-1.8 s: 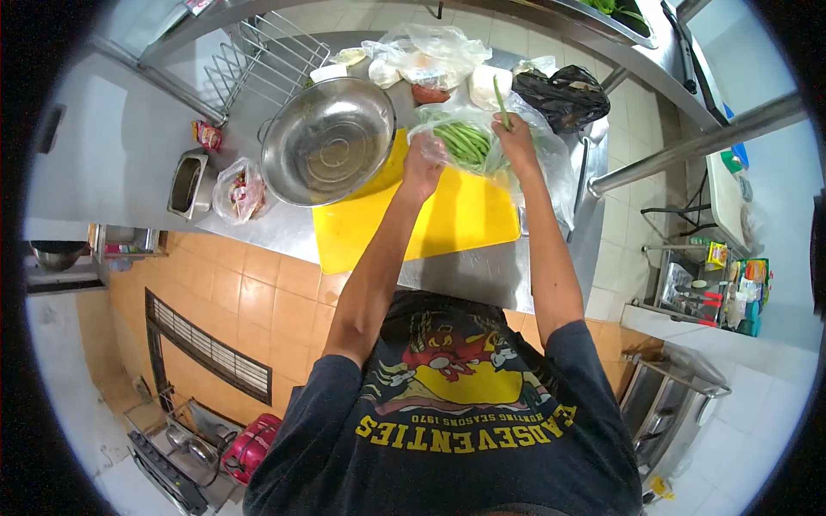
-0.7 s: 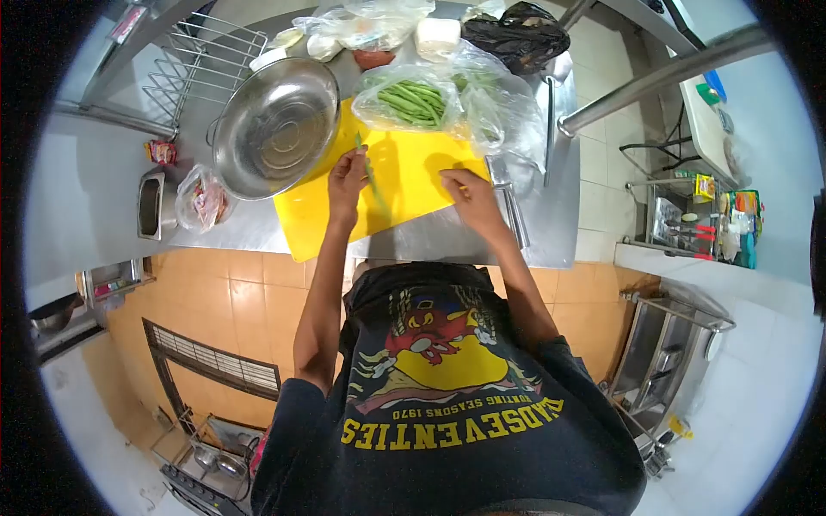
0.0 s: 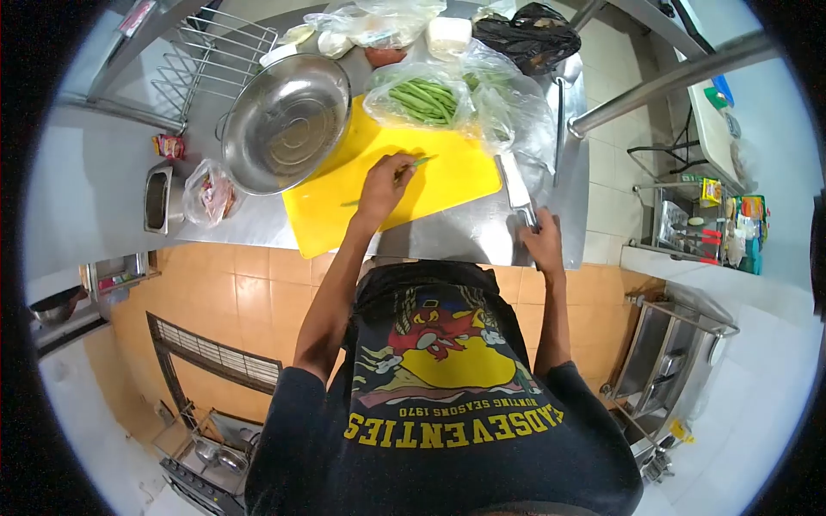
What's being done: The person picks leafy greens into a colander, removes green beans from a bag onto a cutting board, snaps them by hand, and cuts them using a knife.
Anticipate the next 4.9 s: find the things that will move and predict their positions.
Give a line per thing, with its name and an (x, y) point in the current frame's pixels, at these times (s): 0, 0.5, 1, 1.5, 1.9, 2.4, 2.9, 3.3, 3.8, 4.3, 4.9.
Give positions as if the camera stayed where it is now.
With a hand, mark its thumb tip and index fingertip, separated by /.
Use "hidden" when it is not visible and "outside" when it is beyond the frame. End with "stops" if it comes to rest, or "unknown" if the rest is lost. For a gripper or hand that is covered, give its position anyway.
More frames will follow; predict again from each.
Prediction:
long green bean: (391, 179) (413, 151) (366, 188) (374, 190) (368, 193) stops
steel chef's knife: (520, 197) (530, 219) (472, 204) (445, 195) (437, 198) (441, 199) (440, 200) (439, 199) (430, 192) (428, 188) (437, 201)
left hand: (413, 173)/(412, 164) (439, 139)/(435, 130) (390, 176)/(389, 166) (405, 175)/(403, 163) stops
right hand: (524, 231)/(533, 212) (542, 257)/(544, 248) (493, 247)/(492, 225) (466, 224)/(463, 201) (460, 230)/(455, 202) (462, 227)/(459, 207) (462, 230)/(457, 205) (460, 229)/(456, 209) (448, 222)/(445, 196) (445, 217)/(443, 195) (454, 224)/(451, 204)

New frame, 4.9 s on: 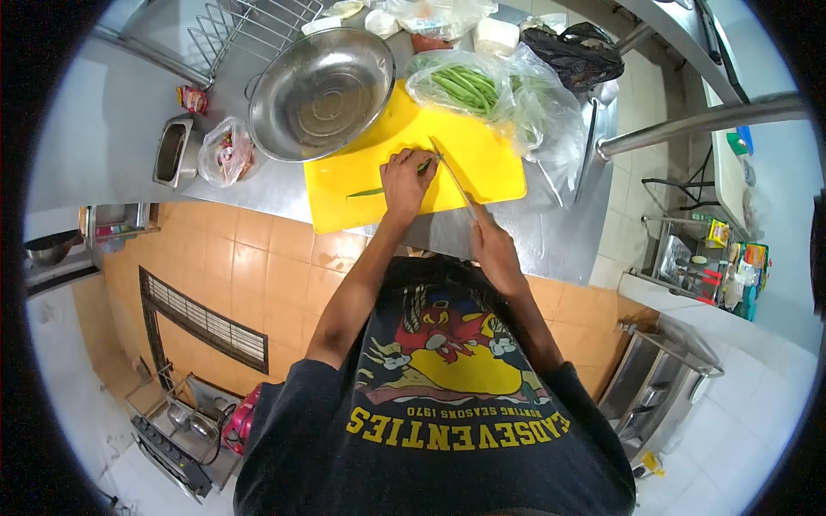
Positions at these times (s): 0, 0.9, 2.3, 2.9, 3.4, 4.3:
long green bean: (396, 183) (397, 187) (392, 189) (390, 182) (394, 179) (415, 161)
left hand: (435, 166)/(432, 159) (432, 167)/(429, 161) (428, 170)/(425, 160) (419, 165)/(410, 150) (400, 181)/(393, 171) (411, 179)/(416, 163)

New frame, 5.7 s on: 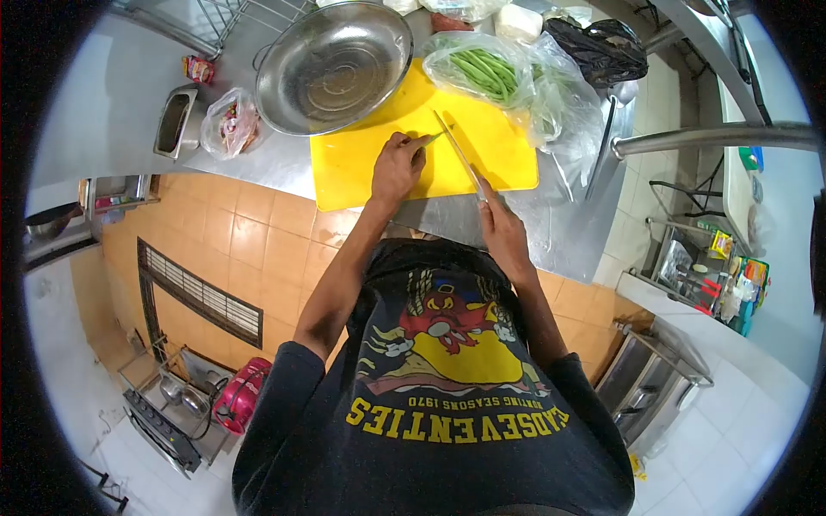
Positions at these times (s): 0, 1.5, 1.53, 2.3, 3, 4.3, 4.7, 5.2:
long green bean: (414, 157) (423, 178) (423, 178) (428, 177) (425, 175) (415, 178) stops
steel chef's knife: (471, 174) (498, 147) (498, 147) (498, 147) (494, 142) (465, 170) stops
left hand: (422, 155)/(427, 140) (446, 156)/(444, 147) (445, 156)/(444, 147) (447, 146)/(449, 147) (423, 136)/(422, 134) stops
right hand: (483, 207)/(485, 180) (463, 147)/(466, 136) (463, 147)/(465, 137) (460, 147)/(463, 140) (491, 165)/(498, 143) (476, 195)/(477, 174) (472, 199)/(473, 173) (468, 197)/(468, 169)

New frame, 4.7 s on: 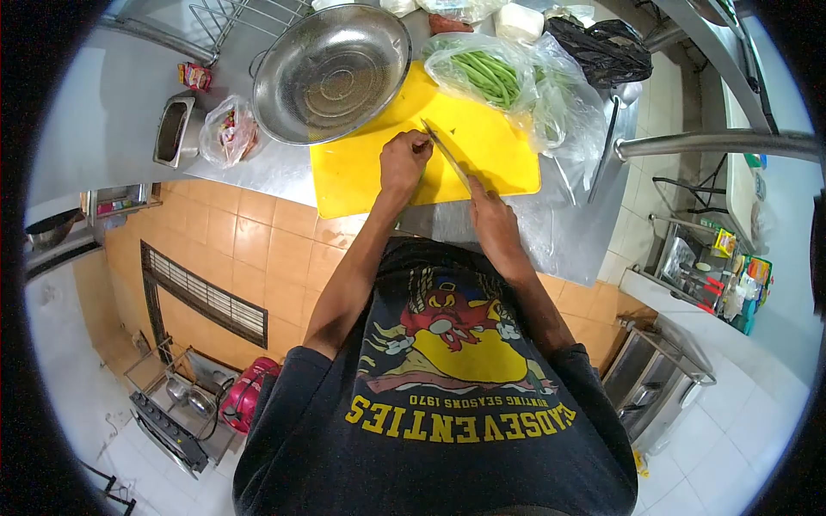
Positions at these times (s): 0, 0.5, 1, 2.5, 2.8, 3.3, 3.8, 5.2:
long green bean: (417, 183) (418, 178) (413, 178) (453, 172) (448, 150) (414, 142) (437, 133) (444, 190)
steel chef's knife: (463, 178) (464, 183) (475, 169) (514, 163) stops
left hand: (430, 147)/(424, 139) (428, 143)/(425, 139) (429, 144)/(425, 138) (440, 142)/(445, 133) (410, 117)/(417, 109) (355, 113)/(360, 99) (358, 122)/(369, 112) (460, 153)/(459, 149)
right hand: (474, 205)/(474, 178) (469, 203)/(469, 175) (485, 196)/(486, 167) (462, 159)/(467, 155) (472, 165)/(477, 161) (499, 156)/(497, 145) (500, 146)/(492, 132) (475, 152)/(481, 146)

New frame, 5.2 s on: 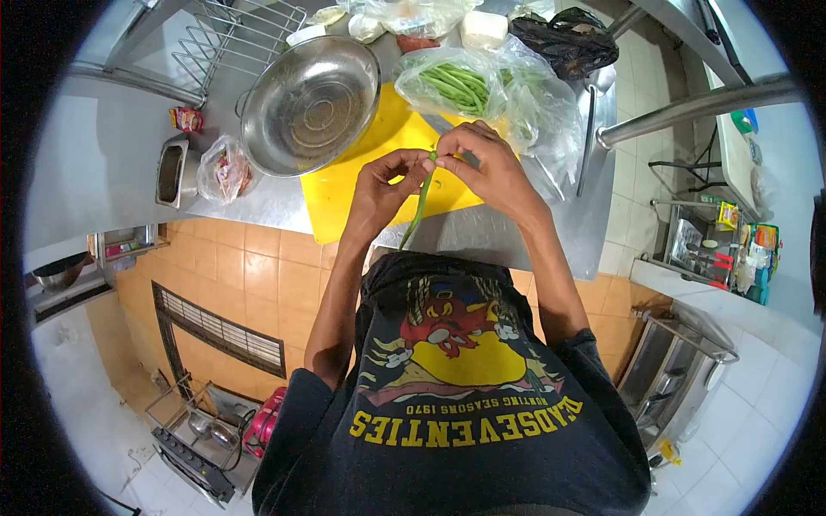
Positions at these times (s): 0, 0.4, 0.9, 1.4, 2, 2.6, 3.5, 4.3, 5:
long green bean: (421, 203) (423, 208) (429, 212) (427, 187) (426, 168) (424, 163) (423, 162) (415, 167) (409, 181)
left hand: (430, 165)/(431, 161) (429, 171)/(433, 167) (428, 173)/(432, 167) (398, 150)/(409, 144) (376, 144)/(387, 133) (387, 151)/(387, 135) (383, 152)/(387, 138) (363, 172)/(359, 159) (408, 190)/(407, 181)
right hand: (445, 162)/(449, 155) (445, 171)/(450, 162) (444, 175)/(448, 164) (446, 174)/(453, 165) (443, 174)/(439, 166) (443, 171)/(443, 169) (441, 176)/(444, 165) (459, 172)/(459, 164) (443, 175)/(434, 168)

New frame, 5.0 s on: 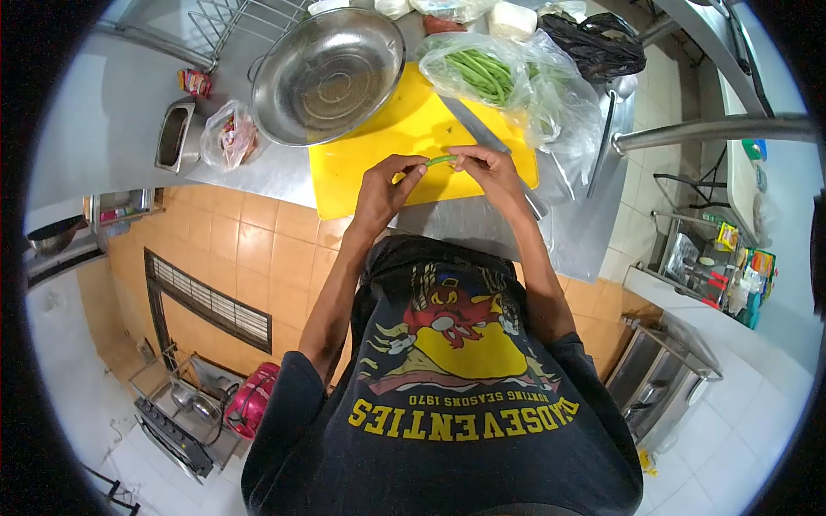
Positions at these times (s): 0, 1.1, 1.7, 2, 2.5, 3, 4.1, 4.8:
long green bean: (426, 163) (387, 162) (412, 144) (420, 148) stops
clear plastic bag of leafy greens: (561, 98) (561, 98) (561, 98) (565, 99) (563, 93) (564, 89) (593, 93) (584, 97)
left hand: (424, 172)/(422, 163) (389, 168)/(384, 160) (414, 150)/(412, 138) (431, 149)/(429, 133) (521, 105)/(498, 70) (527, 88)/(518, 81) (562, 62)/(566, 58) (550, 84)/(549, 50)
right hand: (460, 161)/(451, 153) (455, 136)/(454, 133) (567, 154)/(568, 151) (561, 116)/(562, 112) (576, 88)/(577, 83) (576, 93)/(574, 89) (634, 85)/(625, 81) (620, 82)/(610, 78)

